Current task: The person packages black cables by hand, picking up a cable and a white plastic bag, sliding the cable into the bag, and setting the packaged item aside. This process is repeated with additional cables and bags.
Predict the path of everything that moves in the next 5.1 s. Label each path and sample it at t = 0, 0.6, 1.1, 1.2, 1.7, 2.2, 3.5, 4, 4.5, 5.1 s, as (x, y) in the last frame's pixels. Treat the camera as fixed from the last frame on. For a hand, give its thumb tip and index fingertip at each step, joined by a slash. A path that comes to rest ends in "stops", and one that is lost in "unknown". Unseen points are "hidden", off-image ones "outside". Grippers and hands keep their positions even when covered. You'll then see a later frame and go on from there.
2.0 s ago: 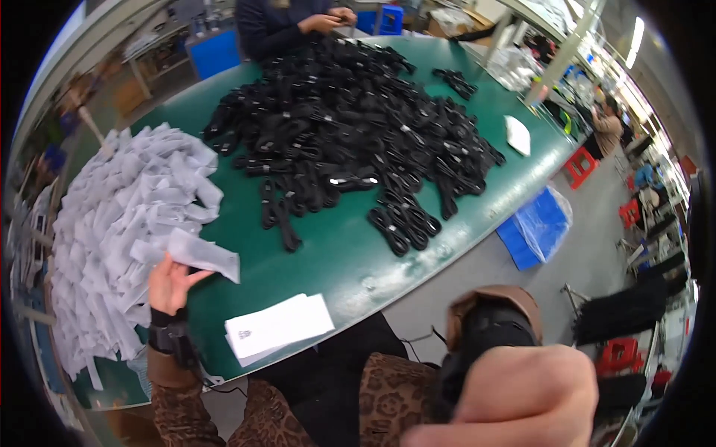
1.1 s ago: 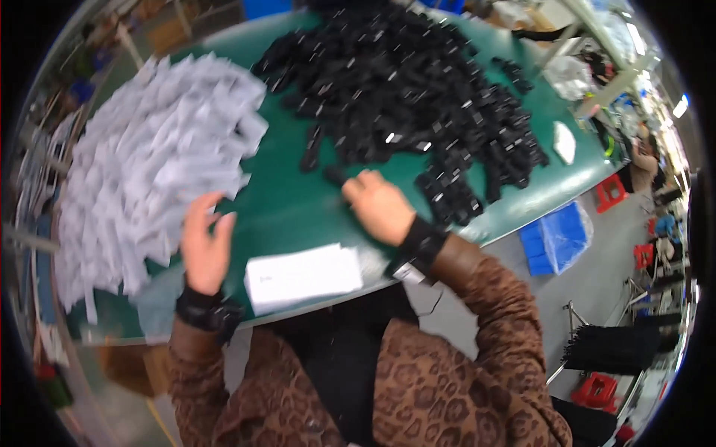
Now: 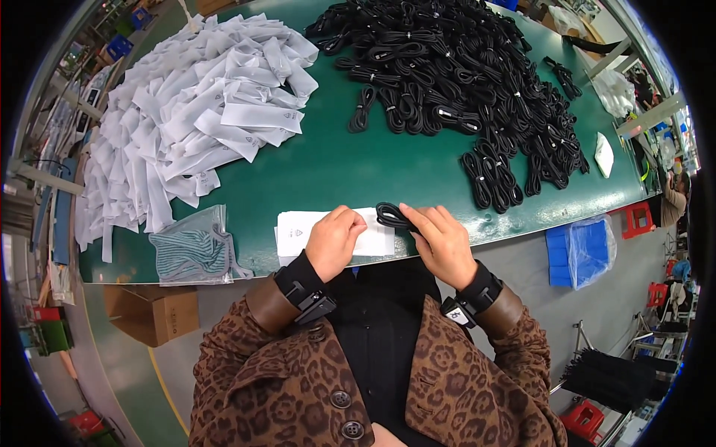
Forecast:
coiled black cable: (401, 219) (394, 237) (371, 203) hidden hidden hidden hidden hidden hidden hidden
white plastic bag: (322, 232) (325, 220) (363, 220) (367, 197) (243, 125) (243, 125) hidden hidden hidden hidden
coiled black cable: (475, 181) (475, 181) (475, 181) (475, 181) (453, 185) (406, 207) hidden hidden hidden hidden
white plastic bag: hidden hidden hidden (344, 232) (344, 232) (322, 231) (267, 127) (245, 129) stops
coiled black cable: (493, 184) (493, 184) (493, 184) (493, 184) (493, 184) (493, 184) hidden (457, 181) (436, 187) (412, 214)
coiled black cable: (508, 182) (508, 182) (508, 182) (508, 182) (508, 182) (508, 182) hidden (459, 159) (463, 166) (463, 166)
left hand: (362, 229)/(357, 226) (368, 233)/(367, 231) (354, 198)/(354, 199) (341, 172)/(350, 172) (337, 212)/(338, 198) (366, 231)/(361, 227) (228, 129)/(236, 116) (214, 257)/(203, 245) (217, 236)/(214, 228) (370, 236)/(365, 231)
right hand: (421, 235)/(404, 207) (400, 241)/(392, 221) (385, 221)/(393, 201) (390, 217)/(397, 197) (461, 200)/(462, 180) (422, 223)/(414, 200) (461, 181)/(466, 159) (467, 194)/(472, 174) (442, 202)/(446, 185) (418, 222)/(417, 211)

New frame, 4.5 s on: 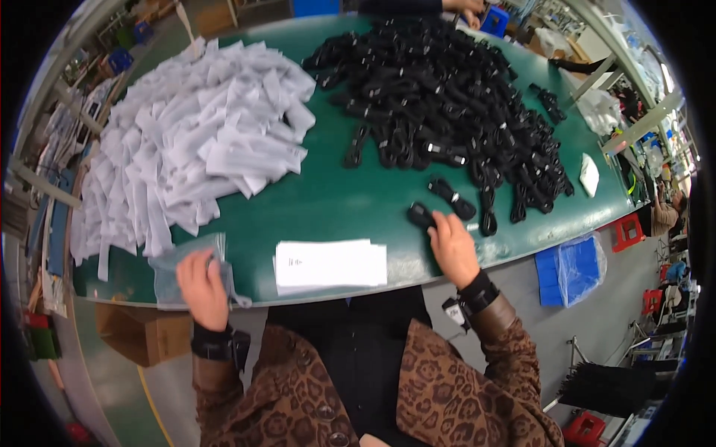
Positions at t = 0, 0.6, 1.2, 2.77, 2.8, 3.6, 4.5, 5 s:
coiled black cable: (425, 219) (404, 245) (386, 262) (400, 246) (398, 247) (390, 247) (376, 232) hidden
white plastic bag: (327, 263) (319, 264) (321, 250) (322, 255) (322, 254) (348, 257) (355, 271) (355, 273)
left hand: (218, 263)/(215, 255) (363, 267)/(359, 262) (353, 256)/(352, 254) (350, 254)/(347, 252) (350, 254)/(347, 251) (358, 249)/(354, 243) (359, 233)/(357, 241) (357, 227)/(366, 234)
right hand: (432, 233)/(434, 217) (409, 252)/(408, 242) (396, 271)/(395, 259) (410, 258)/(419, 245) (409, 260)/(418, 247) (389, 260)/(382, 249) (383, 248)/(388, 229) (371, 253)/(374, 244)

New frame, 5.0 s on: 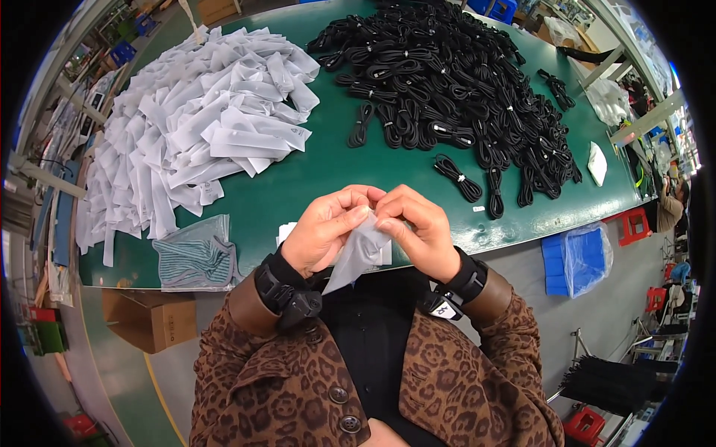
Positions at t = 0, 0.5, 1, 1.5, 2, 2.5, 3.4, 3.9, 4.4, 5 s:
white plastic bag: (356, 253) (332, 191) (260, 161) (260, 161) (260, 161) (260, 161) (260, 161) (279, 180) (261, 145) (262, 124)
coiled black cable: (458, 178) (448, 195) (440, 209) (405, 215) (392, 241) (389, 223) hidden hidden hidden hidden
white plastic bag: hidden (323, 244) (323, 244) (322, 240) (327, 238) (359, 240) (254, 134) (238, 140) (213, 125) (212, 110)
coiled black cable: (493, 193) (493, 193) (493, 193) (493, 193) (493, 193) (493, 193) (479, 189) (453, 200) (434, 207) (452, 213)
left hand: (359, 205)/(369, 213) (279, 160)/(300, 147) (361, 248)/(361, 235) (365, 243)/(358, 240) (360, 235)/(355, 233) (368, 223)/(363, 220) (218, 105)/(234, 104) (268, 206)/(271, 157) (250, 178)/(254, 144) (251, 151)/(251, 122)
right hand: (373, 232)/(376, 222) (426, 183)/(422, 168) (457, 215)/(440, 192) (421, 228)/(420, 217) (408, 247)/(404, 233) (393, 234)/(385, 224) (475, 200)/(483, 189) (465, 212)/(461, 194) (445, 223)/(447, 204) (457, 231)/(463, 211)

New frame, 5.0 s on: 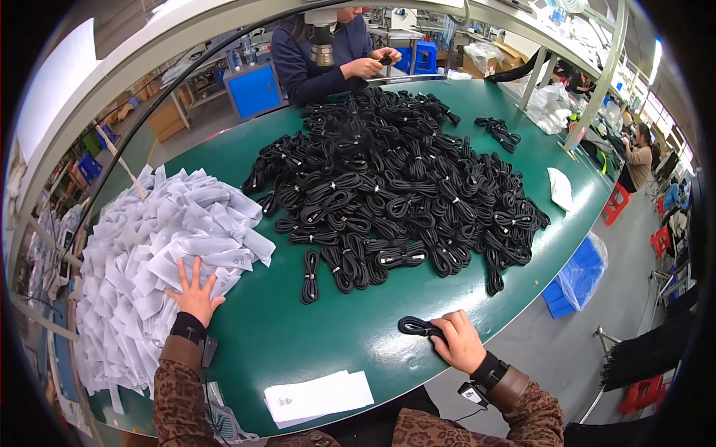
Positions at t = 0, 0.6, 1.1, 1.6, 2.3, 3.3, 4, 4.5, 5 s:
white plastic bag: (222, 284) (222, 306) stops
coiled black cable: (423, 327) (422, 325) (423, 325) (425, 321) (428, 315) (374, 375) (371, 379) (365, 380) hidden
white plastic bag: (315, 396) (315, 396) (315, 396) (315, 396) (315, 396) (310, 387) (310, 387) (336, 385) (286, 353)
left hand: (221, 303)/(213, 275) (213, 365)/(202, 346) (218, 426)/(203, 421) (211, 420)/(209, 423) (274, 397)/(271, 392) (338, 381)/(335, 379) (334, 384)/(334, 382) (337, 387)/(339, 386) (262, 358)/(263, 353)

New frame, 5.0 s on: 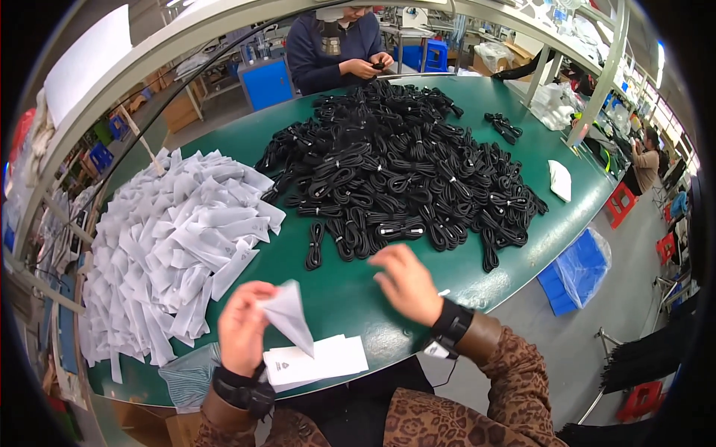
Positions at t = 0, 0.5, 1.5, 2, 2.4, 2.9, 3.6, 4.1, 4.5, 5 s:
white plastic bag: (288, 314) (255, 259) stops
coiled black cable: (399, 231) (396, 266) (369, 335) (364, 347) (365, 346) (370, 333) (354, 351) (353, 353) (356, 353) (345, 353)
white plastic bag: (315, 362) (315, 362) (307, 358) (302, 355) (302, 358) (305, 358) (303, 357) (297, 355) (323, 359) (328, 359)
left hand: (264, 311)/(266, 307) (328, 357)/(327, 345) (336, 349)/(332, 347) (341, 356)/(339, 354) (334, 354)/(333, 352) (333, 353)/(332, 351) (325, 356)/(323, 354) (327, 360)/(325, 358) (328, 362)/(327, 360) (327, 356)/(322, 353)
right hand: (381, 281)/(374, 260) (406, 282)/(405, 263) (389, 343)/(373, 326) (381, 347)/(366, 337) (375, 331)/(367, 338) (384, 340)/(374, 325) (384, 354)/(361, 346) (378, 357)/(355, 348) (366, 356)/(353, 344) (354, 361)/(346, 352)

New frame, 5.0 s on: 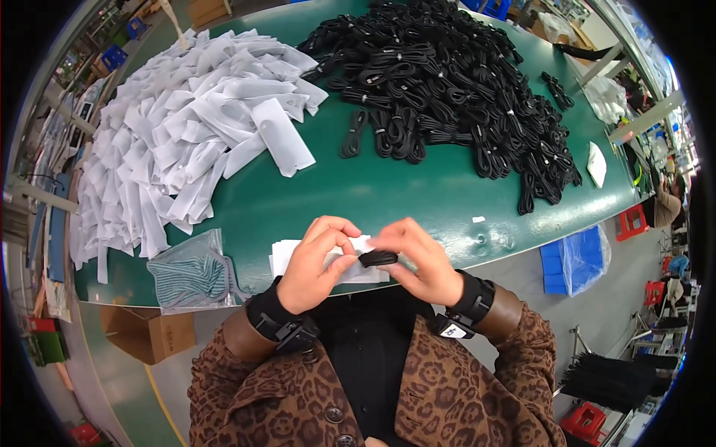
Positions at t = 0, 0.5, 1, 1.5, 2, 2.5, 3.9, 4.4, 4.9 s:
white plastic bag: (347, 264) (258, 154) (251, 142) (251, 142) (251, 142) (251, 142) hidden hidden hidden
coiled black cable: (354, 133) (354, 133) (360, 163) (392, 204) (393, 231) (389, 251) hidden hidden hidden
white plastic bag: hidden (324, 260) (324, 260) (322, 259) (323, 258) (328, 257) (279, 147) (281, 127) (249, 106)
bunch of coiled black cables: (405, 139) (405, 139) (405, 139) (405, 139) (405, 139) (405, 139) (411, 136) (420, 156) (425, 163)
left hand: (352, 258)/(347, 254) (226, 139)/(231, 122) (361, 269)/(362, 255) (368, 262)/(364, 252) (357, 249)/(353, 248) (362, 255)/(361, 254) (245, 119)/(258, 117) (305, 178)/(322, 152) (273, 152)/(278, 126)
right hand: (381, 270)/(377, 258) (393, 175)/(380, 160) (366, 187)/(360, 175) (407, 216)/(401, 197) (405, 243)/(396, 218) (401, 260)/(388, 245) (401, 162)/(401, 146) (423, 189)/(417, 173) (428, 199)/(421, 176)

